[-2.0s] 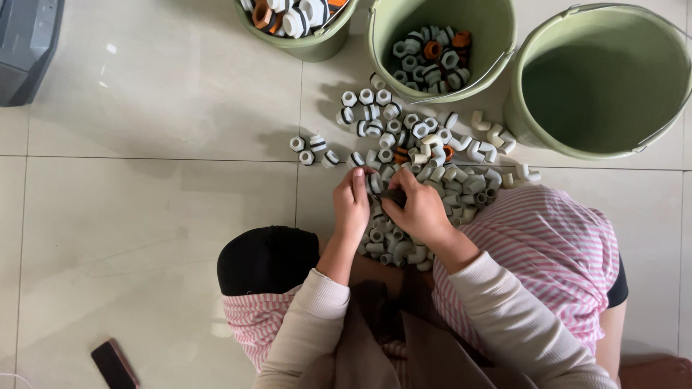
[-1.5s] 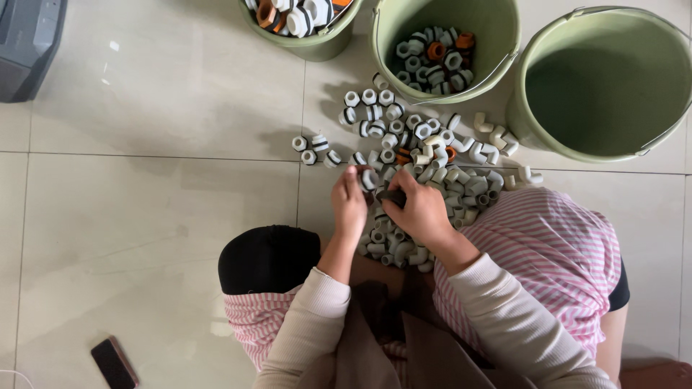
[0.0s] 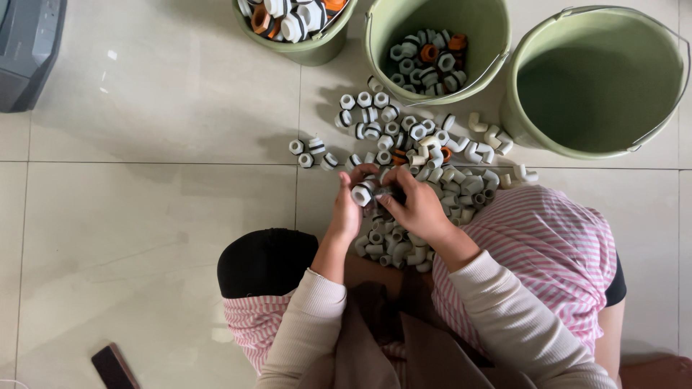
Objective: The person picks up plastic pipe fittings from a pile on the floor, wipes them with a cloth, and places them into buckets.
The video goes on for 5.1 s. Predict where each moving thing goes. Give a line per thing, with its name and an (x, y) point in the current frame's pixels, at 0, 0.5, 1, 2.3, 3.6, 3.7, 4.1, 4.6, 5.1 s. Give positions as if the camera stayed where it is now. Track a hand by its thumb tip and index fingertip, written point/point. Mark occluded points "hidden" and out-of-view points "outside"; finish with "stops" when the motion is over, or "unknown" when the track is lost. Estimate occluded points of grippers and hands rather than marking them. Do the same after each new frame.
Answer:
dark gray-brown cloth: (390, 193) (388, 194) (395, 200) (388, 214) (412, 175) (409, 182) (397, 177) (365, 181) (383, 184)
white fitting with black rings: (364, 192) (370, 185) (388, 192) (378, 182) (362, 203) (360, 195) (356, 187) (363, 190) (372, 183)
left hand: (337, 170)/(376, 173) (350, 180)/(366, 183) (401, 209)/(390, 189) (361, 180)/(365, 176) (361, 206)/(363, 195) (368, 199)/(363, 188) (334, 175)/(354, 204) (344, 174)/(369, 176) (366, 180)/(373, 169)
right hand: (382, 192)/(384, 179) (386, 195)/(384, 180) (401, 178)/(406, 204) (382, 170)/(380, 188) (441, 140)/(427, 157) (437, 145)/(428, 160) (391, 177)/(402, 159) (383, 189)/(372, 182) (386, 186)/(381, 184)

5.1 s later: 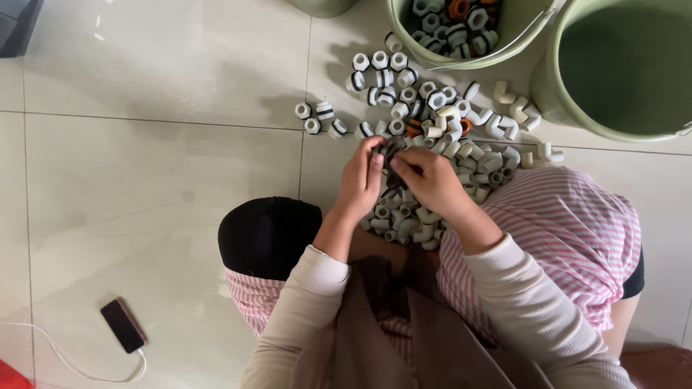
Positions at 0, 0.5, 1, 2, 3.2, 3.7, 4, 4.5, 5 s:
dark gray-brown cloth: (394, 159) (410, 164) (393, 162) (408, 169) (403, 184) (412, 170) (401, 180) (403, 185) (407, 171)
left hand: (376, 154)/(384, 142) (376, 161)/(387, 145) (363, 151)/(383, 146) (376, 151)/(393, 142) (394, 179)/(395, 145) (391, 172)/(382, 149) (390, 168)/(387, 139) (394, 171)/(395, 140) (389, 169)/(397, 141)
right hand: (396, 161)/(392, 158) (402, 155)/(403, 145) (393, 159)/(386, 151) (399, 157)/(395, 148) (397, 165)/(400, 162) (394, 159)/(396, 155) (398, 156)/(399, 153) stops

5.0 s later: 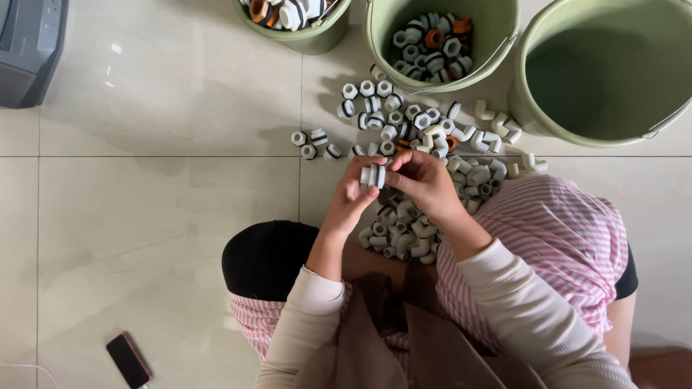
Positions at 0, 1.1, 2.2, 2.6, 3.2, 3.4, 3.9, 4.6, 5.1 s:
dark gray-brown cloth: (396, 186) (393, 198) (388, 195) (397, 182) (400, 184) (389, 205) stops
left hand: (377, 185)/(383, 159) (375, 177)/(372, 152) (375, 186)/(361, 141) (375, 182)/(370, 161) (370, 176)/(371, 164) (373, 181)/(371, 159) (374, 185)/(375, 158) (361, 174)/(370, 151) (373, 181)/(383, 160)
right hand: (381, 176)/(390, 168) (386, 163)/(379, 169) (387, 171)/(383, 168) (384, 172)/(382, 166) (376, 177)/(379, 172) (389, 164)/(380, 178) (393, 167)/(381, 182) (384, 174)/(385, 165) (387, 167)/(377, 176)

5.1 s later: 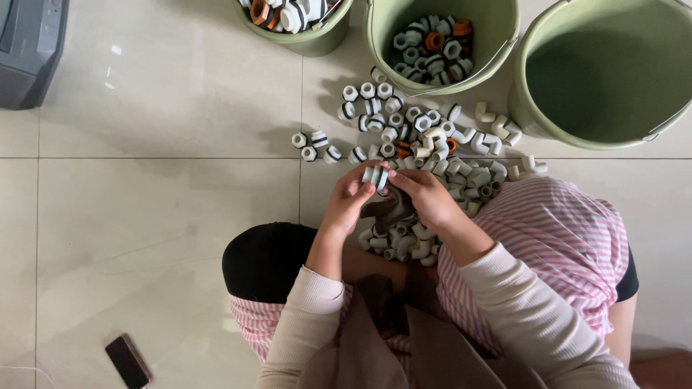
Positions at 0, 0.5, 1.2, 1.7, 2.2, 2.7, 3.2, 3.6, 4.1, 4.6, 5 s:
dark gray-brown cloth: (390, 207) (394, 218) (405, 179) (408, 180) (410, 173) (395, 177) (408, 178) (374, 183) (407, 204) (394, 185) (401, 207)
white fitting with black rings: (375, 177) (374, 175) (363, 164) (381, 176) (375, 170) (382, 176) (375, 172) (367, 179) (393, 189) (379, 184) (388, 183)
left hand: (375, 183)/(385, 162) (358, 170)/(381, 166) (370, 172)/(366, 151) (390, 188)/(380, 161) (381, 179)/(374, 156) (388, 184)/(382, 161) (361, 172)/(377, 159) (350, 174)/(359, 173) (396, 196)/(390, 180) (383, 194)/(374, 184) (387, 188)/(382, 171)
right hand: (388, 169)/(378, 178) (393, 172)/(407, 192) (396, 173)/(395, 163) (400, 168)/(404, 163) (424, 151)/(418, 157) (398, 178)/(394, 164) (423, 157)/(415, 152) (378, 187)/(379, 183) (399, 170)/(394, 176) (394, 177)/(396, 174) (403, 168)/(398, 163)

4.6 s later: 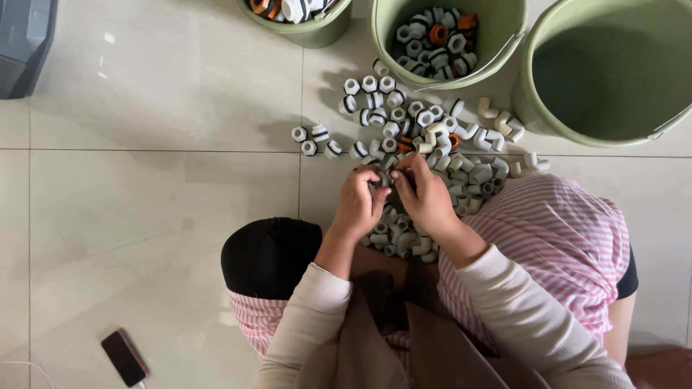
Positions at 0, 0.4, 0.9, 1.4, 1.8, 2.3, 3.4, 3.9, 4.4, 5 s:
dark gray-brown cloth: (397, 182) (403, 204) (402, 175) (404, 194) (401, 193) (404, 193) (395, 170) (400, 186) (407, 191) (409, 197)
white fitting with black rings: (382, 180) (390, 179) (385, 174) (386, 170) (383, 171) (389, 172) (382, 165) (392, 174) (395, 180) (399, 177)
left hand: (386, 191)/(376, 180) (390, 185)/(386, 168) (394, 179)/(384, 155) (394, 177)/(384, 148) (387, 179)/(375, 145) (394, 183)/(388, 151) (387, 180)/(378, 155) (400, 192)/(389, 165) (388, 181)/(392, 158) (405, 188)/(396, 160)
right hand: (397, 173)/(400, 170) (406, 164)/(401, 159) (399, 168)/(402, 166) (406, 160)/(402, 163) (397, 169)/(403, 168) (417, 151)/(409, 165) (393, 175)/(391, 150) (406, 167)/(403, 159) (413, 166)/(413, 168) (421, 153)/(412, 159)

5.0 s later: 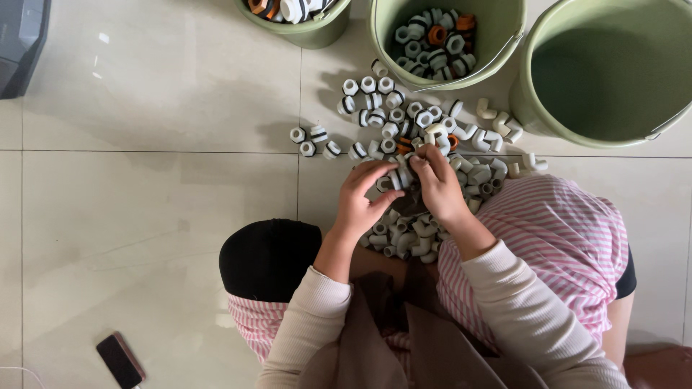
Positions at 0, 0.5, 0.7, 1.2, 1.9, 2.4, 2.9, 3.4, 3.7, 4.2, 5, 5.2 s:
dark gray-brown cloth: (409, 198) (410, 189) (404, 171) (411, 197) hidden hidden hidden (395, 195) (424, 191) (398, 177) (387, 181) (388, 184)
white fitting with black rings: (399, 177) (385, 167) (392, 171) (399, 188) (399, 95) (399, 31) stops
orange fitting with black rings: (403, 146) (403, 146) (403, 146) (403, 146) (403, 146) (403, 146) (396, 152) (397, 157) (382, 155) (379, 174) (381, 177) hidden
left hand: (405, 188)/(396, 160) (383, 172)/(383, 165) (394, 179)/(388, 159) (406, 197)/(403, 174) (428, 114)/(411, 89) (393, 162)/(394, 144) (398, 164)/(396, 145) (397, 170)/(398, 162) (381, 160)/(384, 144) (372, 180)/(383, 168) (370, 171)/(392, 155) (381, 175)/(391, 151)
right hand: (421, 154)/(412, 159) (434, 165)/(420, 163) (402, 174)/(402, 145) (413, 161)/(398, 166) (389, 197)/(399, 215) (385, 203)/(400, 217) (386, 209)/(397, 220) (393, 200)/(399, 205) (433, 142)/(431, 137) (396, 184)/(406, 144) (391, 179)/(390, 166) (394, 174)/(393, 168)

